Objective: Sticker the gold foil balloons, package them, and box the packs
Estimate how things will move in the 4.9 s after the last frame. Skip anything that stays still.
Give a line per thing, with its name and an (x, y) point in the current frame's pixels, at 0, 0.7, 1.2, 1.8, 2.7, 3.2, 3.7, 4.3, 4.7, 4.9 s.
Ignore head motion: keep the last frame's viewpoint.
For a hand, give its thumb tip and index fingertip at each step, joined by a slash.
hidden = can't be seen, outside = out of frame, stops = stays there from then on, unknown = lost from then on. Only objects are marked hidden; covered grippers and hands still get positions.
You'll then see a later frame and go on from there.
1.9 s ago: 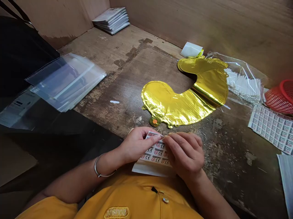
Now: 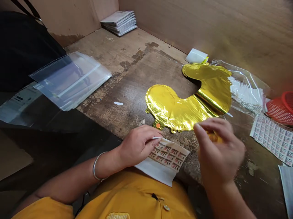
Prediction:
sheet of CE stickers: (163, 159) (160, 162) (160, 163) (160, 163) (162, 161) (163, 160) (162, 158) (164, 156) (168, 164) (164, 164)
gold foil balloon: (188, 113) (188, 113) (188, 113) (188, 113) (188, 107) (188, 106) (218, 79) (213, 82) stops
left hand: (161, 139)/(163, 140) (158, 138)/(160, 139) (158, 138)/(159, 138) (159, 137)/(159, 137) (160, 138)/(160, 137) (163, 134)/(160, 134) (161, 133)/(162, 135) (167, 138)/(164, 140) (166, 144)/(160, 147) (166, 145)/(163, 149)
right hand: (189, 127)/(190, 126) (164, 118)/(165, 121) (164, 118)/(164, 121) (176, 111)/(175, 109) (170, 113)/(176, 125) (171, 122)/(171, 113) (238, 73)/(236, 80) (179, 145)/(176, 143) (180, 141)/(179, 137) (168, 141)/(166, 136)

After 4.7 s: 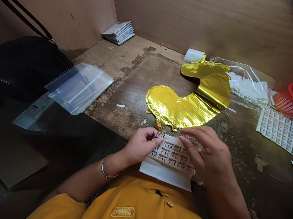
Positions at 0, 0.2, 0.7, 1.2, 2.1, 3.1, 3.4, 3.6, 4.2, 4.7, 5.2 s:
sheet of CE stickers: (168, 159) (165, 159) (161, 161) (163, 159) (164, 159) (164, 157) (163, 158) (163, 157) (166, 160) (166, 158) (168, 153)
gold foil balloon: (186, 111) (186, 111) (186, 111) (186, 111) (186, 111) (186, 111) (184, 107) (185, 107) (187, 103) (189, 104) (216, 78)
left hand: (166, 140)/(160, 144) (166, 141)/(164, 145) (165, 141)/(159, 145) (165, 142)/(163, 144) (158, 137)/(160, 136) (158, 137)/(160, 136) (156, 137)/(156, 137) (156, 136)/(156, 137) (159, 137)/(158, 137) (162, 134)/(161, 134) (162, 134)/(164, 134)
right hand: (180, 137)/(178, 133) (168, 138)/(166, 133) (167, 141)/(163, 139) (176, 138)/(175, 137) (167, 117)/(167, 120) (172, 112)/(173, 112) (167, 127)/(158, 122) (165, 124)/(159, 121) (168, 111)/(173, 119) (171, 121)/(168, 114) (240, 63)/(240, 70)

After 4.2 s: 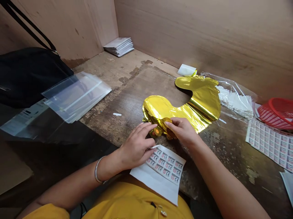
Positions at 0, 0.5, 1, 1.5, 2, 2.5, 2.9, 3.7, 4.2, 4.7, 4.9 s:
sheet of CE stickers: (160, 172) (161, 170) (162, 165) (173, 152) (181, 164) (178, 168) (179, 175) (176, 169) (176, 175) (172, 189) (164, 179)
gold foil balloon: (180, 115) (182, 115) (207, 91) (203, 93) stops
left hand: (154, 147)/(153, 147) (157, 144)/(156, 144) (156, 144)/(159, 145) (160, 137)/(153, 140) (158, 146)/(152, 136) (159, 170)/(164, 156) (164, 164)/(163, 153) (158, 161)/(161, 156) (158, 161)/(154, 166) (156, 157)/(149, 161) (152, 147)/(142, 154)
right hand: (163, 121)/(168, 129) (166, 131)/(163, 124) (227, 80)/(227, 86) (216, 152)/(210, 148) (204, 167)/(198, 165) (200, 169)/(192, 162) (204, 176)/(207, 168) (200, 179)/(198, 173) (206, 179)/(204, 176) (199, 176)/(197, 179) (187, 164)/(189, 173)

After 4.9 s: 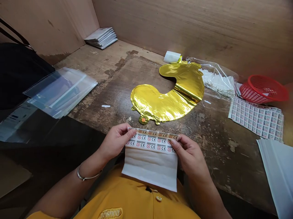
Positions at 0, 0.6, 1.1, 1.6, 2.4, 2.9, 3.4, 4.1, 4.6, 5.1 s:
sheet of CE stickers: (151, 156) (148, 146) (153, 149) (152, 152) (150, 154) (151, 154) (148, 154) stops
left hand: (138, 130)/(131, 138) (140, 132)/(136, 134) (155, 142)/(154, 139) (153, 142)/(154, 144) (152, 142)/(152, 147) (153, 144)/(154, 146) (154, 145)/(152, 148) (153, 145)/(151, 149) stops
right hand: (172, 140)/(175, 148) (167, 138)/(166, 141) (158, 142)/(157, 144) (162, 139)/(158, 137) (162, 140)/(159, 138) (160, 142)/(158, 140) (161, 146)/(157, 142) (162, 147)/(155, 142) (162, 146)/(157, 141) (161, 145)/(159, 140)

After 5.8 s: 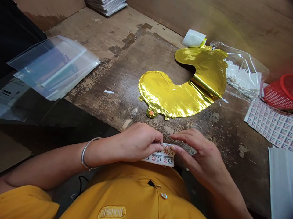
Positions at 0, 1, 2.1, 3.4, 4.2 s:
sheet of CE stickers: (159, 156) (158, 156) (158, 158) (153, 157) (148, 159)
right hand: (173, 145)/(170, 138) (174, 145)/(173, 140) (170, 147)/(169, 149) (173, 149)/(168, 144) (177, 148)/(175, 147)

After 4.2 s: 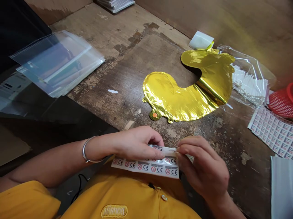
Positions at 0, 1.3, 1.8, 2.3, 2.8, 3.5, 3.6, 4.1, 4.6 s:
sheet of CE stickers: (150, 163) (149, 142) (149, 142) (149, 141) (147, 143) (142, 147) (140, 147) (137, 146) (140, 144)
gold foil balloon: (184, 102) (184, 102) (184, 102) (185, 101) (186, 96) (187, 95) (183, 94) (180, 94) hidden
left hand: (163, 154)/(160, 154) (153, 130)/(154, 131) (152, 131)/(155, 131) (148, 129)/(148, 131) (147, 126)/(147, 129) (153, 128)/(152, 128) (153, 127)/(152, 128) (156, 124)/(154, 126) (156, 123)/(157, 125)
right hand: (181, 153)/(180, 153) (162, 107)/(162, 109) (168, 103)/(171, 102) (158, 117)/(154, 112) (164, 102)/(167, 111) (169, 93)/(172, 106) (173, 90)/(174, 103) (191, 93)/(187, 97) unknown

